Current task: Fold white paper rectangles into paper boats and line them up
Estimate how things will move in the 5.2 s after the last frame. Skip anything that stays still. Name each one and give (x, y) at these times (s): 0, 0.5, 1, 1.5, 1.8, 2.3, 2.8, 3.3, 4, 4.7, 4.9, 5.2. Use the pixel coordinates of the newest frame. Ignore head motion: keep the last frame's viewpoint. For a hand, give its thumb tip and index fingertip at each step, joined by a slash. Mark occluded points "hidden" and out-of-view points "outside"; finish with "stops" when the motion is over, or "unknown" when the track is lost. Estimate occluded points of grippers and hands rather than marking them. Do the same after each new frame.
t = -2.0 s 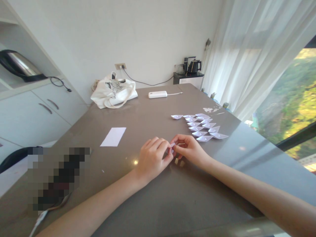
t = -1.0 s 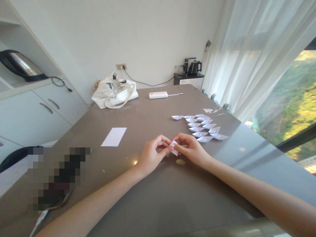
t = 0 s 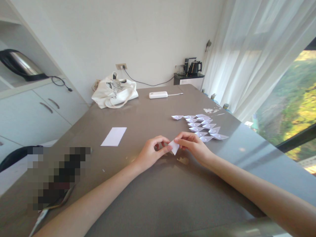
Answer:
folded white paper boat: (174, 147) (173, 143) (172, 152) (170, 153) (169, 153) (167, 150) (170, 150) (170, 147) (170, 148) (169, 146) stops
left hand: (173, 146)/(172, 147) (174, 149)/(172, 147) (174, 150)/(168, 154) (172, 147)/(166, 154) (169, 147)/(168, 151) (169, 145)/(168, 146) (172, 144)/(168, 149) (173, 145)/(167, 143) (172, 145)/(170, 141) (170, 142)/(167, 139) (173, 145)/(170, 142) (174, 147)/(169, 149)
right hand: (175, 141)/(176, 145) (176, 138)/(178, 140) (173, 149)/(171, 148) (172, 150)/(172, 151) (171, 148)/(171, 150) (168, 149)/(169, 154) (170, 148)/(174, 152) (170, 146)/(169, 144) (169, 146)/(171, 148) (170, 143)/(171, 154) stops

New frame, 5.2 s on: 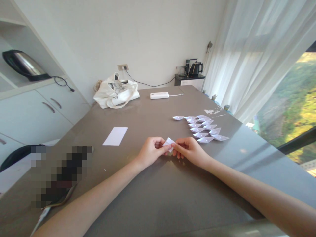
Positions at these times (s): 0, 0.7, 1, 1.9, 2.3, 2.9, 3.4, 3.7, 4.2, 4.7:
folded white paper boat: (169, 144) (171, 144) (171, 145) (169, 156) stops
left hand: (175, 147)/(169, 150) (175, 147)/(173, 145) (171, 146)/(168, 149) (167, 159)/(163, 159) (166, 156)/(162, 157) (165, 156)/(162, 157) (165, 155)/(162, 157) (164, 154)/(162, 157) (165, 154)/(166, 152) (164, 154)/(167, 153)
right hand: (170, 146)/(172, 153) (170, 152)/(173, 156) (172, 154)/(171, 148) (173, 158)/(172, 161) (173, 154)/(174, 157) (175, 153)/(175, 155) (175, 153)/(176, 156) (175, 153)/(176, 152) (175, 153)/(178, 151) (175, 153)/(172, 153)

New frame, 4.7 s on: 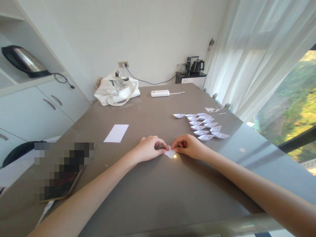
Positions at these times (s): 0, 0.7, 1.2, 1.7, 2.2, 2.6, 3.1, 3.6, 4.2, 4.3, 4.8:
folded white paper boat: (170, 153) (170, 153) (170, 153) (170, 150) (172, 145) (172, 141) (171, 141) (171, 152) stops
left hand: (165, 151)/(167, 150) (167, 151)/(170, 147) (168, 151)/(171, 148) (168, 150)/(168, 146) (172, 145)/(167, 142) (176, 146)/(168, 146) (172, 145)/(171, 141) (170, 155)/(169, 156) (169, 151)/(167, 153) stops
right hand: (176, 150)/(173, 150) (176, 150)/(173, 149) (176, 150)/(174, 149) (175, 148)/(172, 148) (174, 142)/(174, 142) (173, 146)/(175, 139) (176, 142)/(176, 144) (177, 154)/(175, 157) (176, 150)/(175, 153) (175, 149)/(176, 152) (175, 150)/(179, 152)

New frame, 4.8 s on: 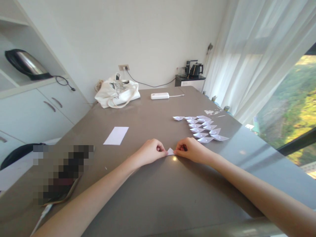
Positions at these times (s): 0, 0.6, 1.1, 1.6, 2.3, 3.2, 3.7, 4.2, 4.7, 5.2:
folded white paper boat: (170, 152) (170, 152) (170, 152) (171, 151) (171, 152) (171, 148) (172, 149) (174, 146) (174, 148) (171, 144)
left hand: (168, 153)/(165, 155) (169, 154)/(164, 156) (168, 154)/(164, 156) (169, 156)/(170, 158) (158, 151)/(167, 157) (173, 151)/(173, 147) (176, 150)/(173, 146) (176, 150)/(175, 142) (176, 150)/(175, 147) (174, 145)/(172, 146)
right hand: (175, 152)/(178, 155) (175, 152)/(178, 155) (176, 153)/(178, 155) (176, 153)/(179, 151) (179, 153)/(179, 152) (175, 148)/(174, 148) (173, 149)/(172, 143) (175, 144)/(175, 141) (172, 151)/(177, 148) (172, 147)/(174, 151)

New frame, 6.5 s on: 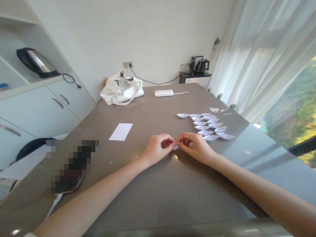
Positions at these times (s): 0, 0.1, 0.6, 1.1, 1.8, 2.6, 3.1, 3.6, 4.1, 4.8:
folded white paper boat: (176, 145) (176, 145) (175, 136) (174, 138) (174, 139) (173, 140) (175, 141) (176, 140) (178, 140) (179, 140)
left hand: (177, 144)/(176, 145) (176, 143)/(176, 145) (170, 133)/(169, 134) (173, 134)/(170, 136) (175, 144)/(176, 142) (178, 144)/(176, 136) (180, 143)/(176, 144) (177, 141)/(177, 142) (179, 143)/(177, 144) (178, 142)/(177, 141)
right hand: (178, 144)/(178, 146) (178, 143)/(178, 145) (182, 135)/(183, 137) (177, 141)/(175, 139) (178, 140)/(179, 141) (178, 139)/(180, 136) (177, 142)/(176, 137) (177, 140)/(181, 148) (177, 141)/(180, 147) (179, 138)/(180, 143)

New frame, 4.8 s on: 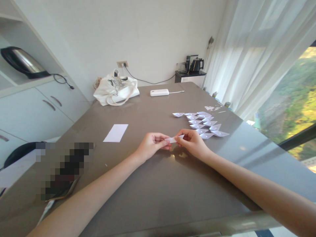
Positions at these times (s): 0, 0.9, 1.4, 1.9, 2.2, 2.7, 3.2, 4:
right hand: (174, 138)/(175, 142) (173, 141)/(172, 136) (173, 141)/(172, 138) (175, 140)/(172, 139) (175, 140)/(171, 138) (176, 140)/(174, 140) (176, 140)/(175, 142) (174, 140)/(175, 143)

